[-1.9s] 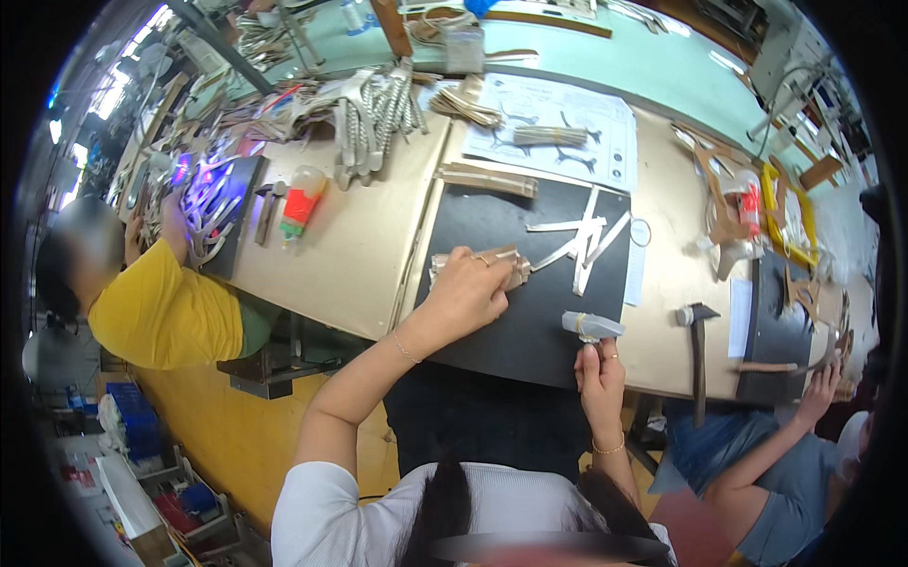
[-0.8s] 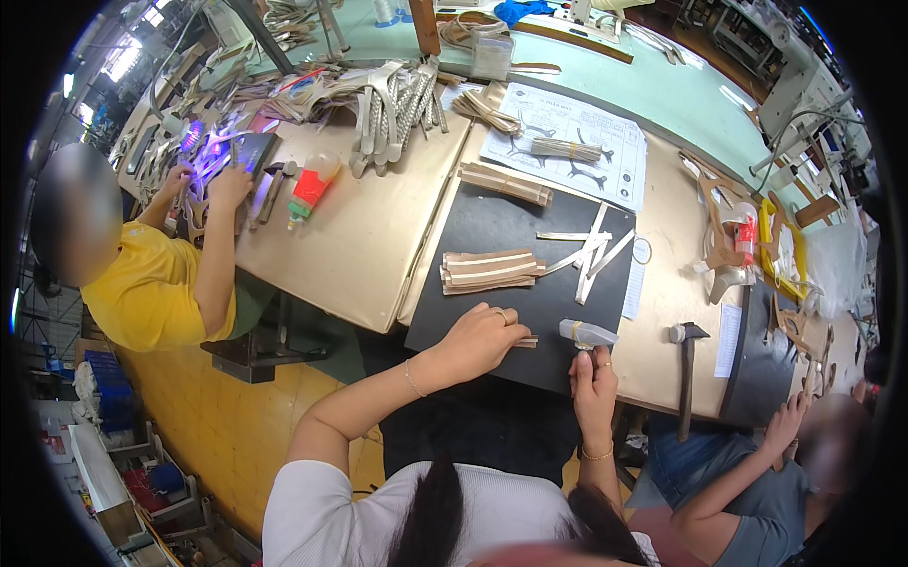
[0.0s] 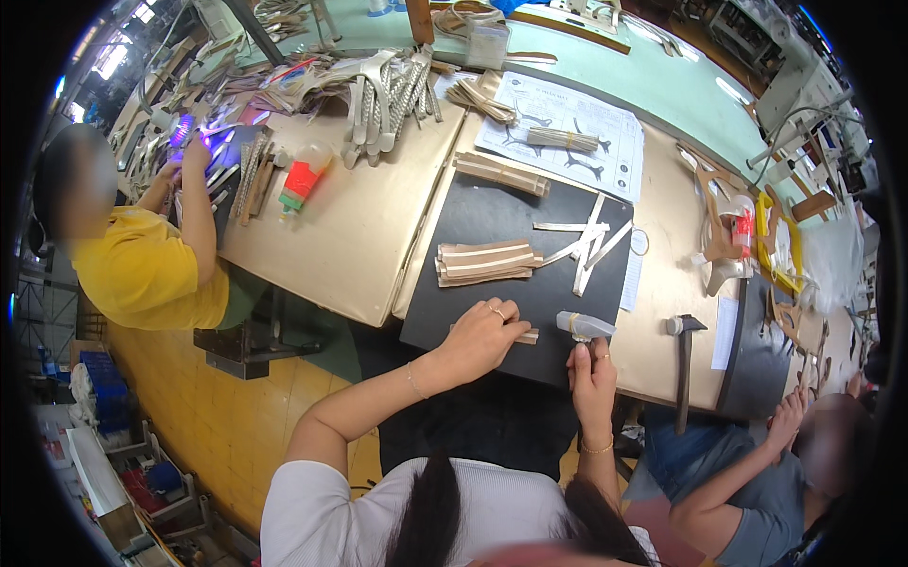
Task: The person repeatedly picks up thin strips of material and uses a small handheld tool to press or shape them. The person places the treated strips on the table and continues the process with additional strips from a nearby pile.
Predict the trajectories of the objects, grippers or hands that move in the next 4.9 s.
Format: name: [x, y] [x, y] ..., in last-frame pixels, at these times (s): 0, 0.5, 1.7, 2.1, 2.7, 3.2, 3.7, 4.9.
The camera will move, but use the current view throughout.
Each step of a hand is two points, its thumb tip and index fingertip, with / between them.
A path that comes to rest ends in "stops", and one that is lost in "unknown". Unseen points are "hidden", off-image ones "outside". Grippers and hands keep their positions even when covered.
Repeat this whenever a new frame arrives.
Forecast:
small metal hammer with taped head: [585, 327] [563, 332] [549, 326] [551, 325] [553, 326] [554, 336] [552, 334] [560, 330]
right hand: [578, 344]/[575, 334] [565, 357]/[573, 324] [555, 352]/[560, 318] [558, 350]/[565, 312] [556, 351]/[563, 314] [557, 362]/[566, 325] [555, 360]/[564, 323] [555, 353]/[569, 315]

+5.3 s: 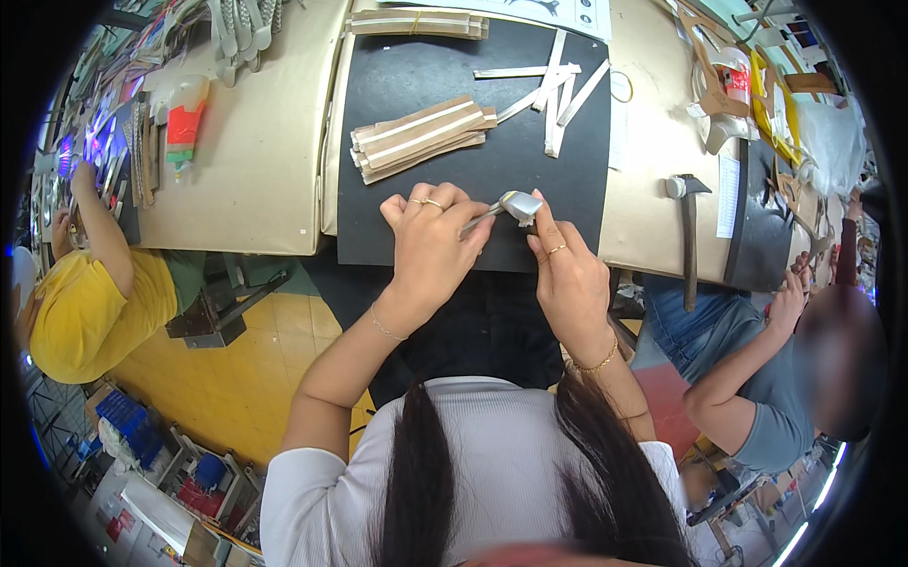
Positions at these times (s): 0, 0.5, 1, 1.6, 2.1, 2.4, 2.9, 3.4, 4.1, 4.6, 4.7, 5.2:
small metal hammer with taped head: [522, 208] [531, 209] [510, 211] [509, 210] [509, 212] [511, 211] [522, 192] [544, 186] [512, 202] [531, 199] [519, 211] [525, 193]
thin tan and white strip: [463, 230] [464, 228] [462, 232] [450, 240] [461, 232] [462, 233] [470, 221] [477, 215] [471, 222] [474, 213] stops
left hand: [487, 221]/[481, 210] [486, 220]/[480, 217] [488, 229]/[481, 208] [402, 302]/[384, 223] [482, 232]/[476, 217] [476, 227]/[475, 222] [490, 211]/[485, 207] [491, 212]/[485, 210] [483, 224]/[478, 210] stops
right hand: [531, 241]/[535, 191] [531, 243]/[543, 190] [522, 242]/[520, 192] [522, 243]/[521, 194] [521, 244]/[520, 195] [523, 244]/[523, 195] [536, 226]/[538, 172] [541, 222]/[552, 165] [525, 237]/[523, 187] [530, 236]/[535, 183] [523, 238]/[525, 183] [527, 236]/[529, 178]

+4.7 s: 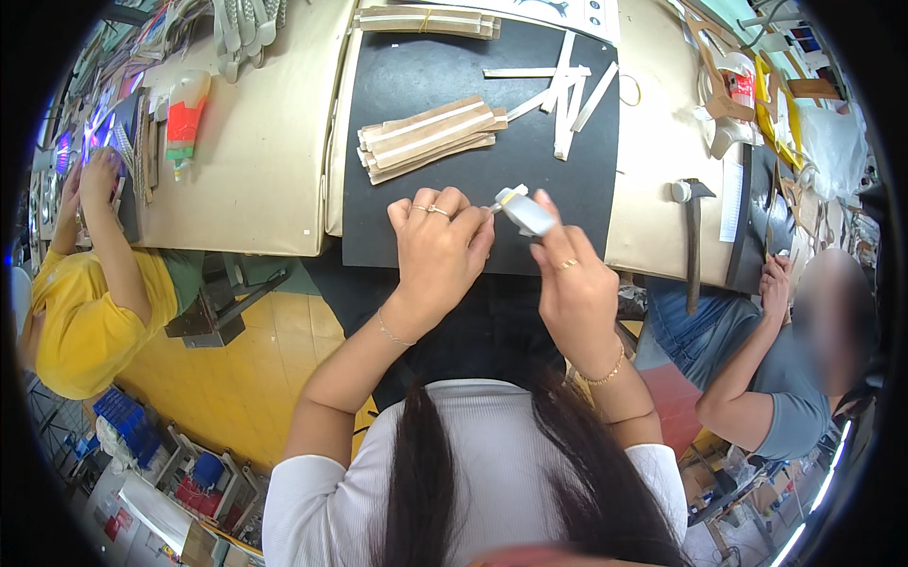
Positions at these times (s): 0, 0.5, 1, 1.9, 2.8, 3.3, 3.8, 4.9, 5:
small metal hammer with taped head: [528, 214] [534, 195] [510, 211] [501, 219] [500, 234] [492, 221] [528, 190] [500, 207] [500, 206]
thin tan and white strip: [481, 215] [482, 215] [480, 220] [482, 217] [482, 217] [480, 221] [479, 219] [494, 200] [492, 200]
left hand: [484, 221]/[482, 217] [488, 221]/[483, 216] [479, 231]/[472, 220] [478, 230]/[473, 223] [467, 235]/[462, 235] [465, 244]/[459, 230] [462, 238]/[459, 234] [476, 224]/[468, 216] [472, 232]/[464, 220]
right hand: [530, 241]/[534, 186] [535, 238]/[538, 180] [522, 243]/[520, 194] [517, 251]/[513, 198] [507, 257]/[503, 202] [507, 254]/[499, 202] [542, 222]/[543, 167] [517, 238]/[510, 186] [516, 236]/[509, 185]

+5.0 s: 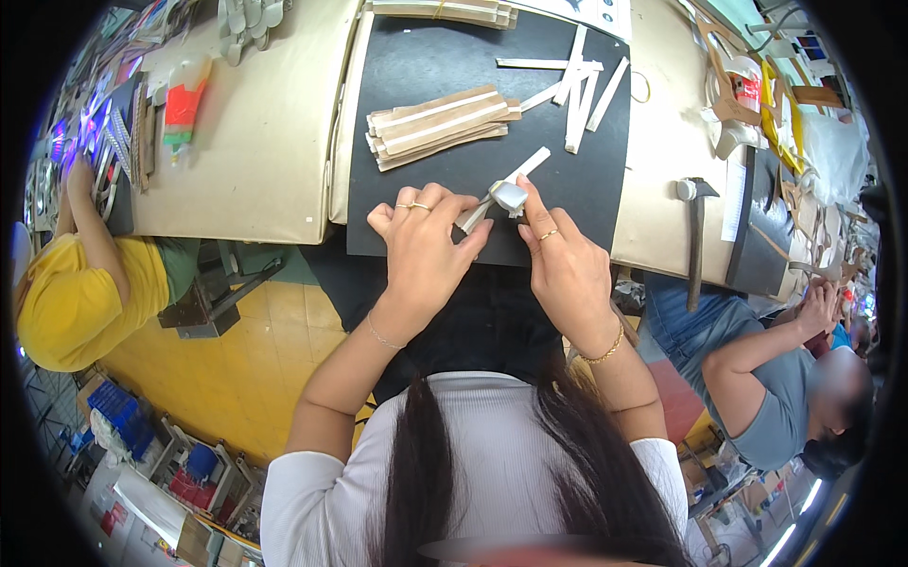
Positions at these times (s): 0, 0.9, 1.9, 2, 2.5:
small metal hammer with taped head: [509, 197] [527, 186] [517, 211] [502, 198] [510, 215]
right hand: [524, 229]/[520, 176] [529, 224]/[531, 166] [517, 242]/[518, 181] [519, 231]/[513, 172] [513, 245]/[517, 186]

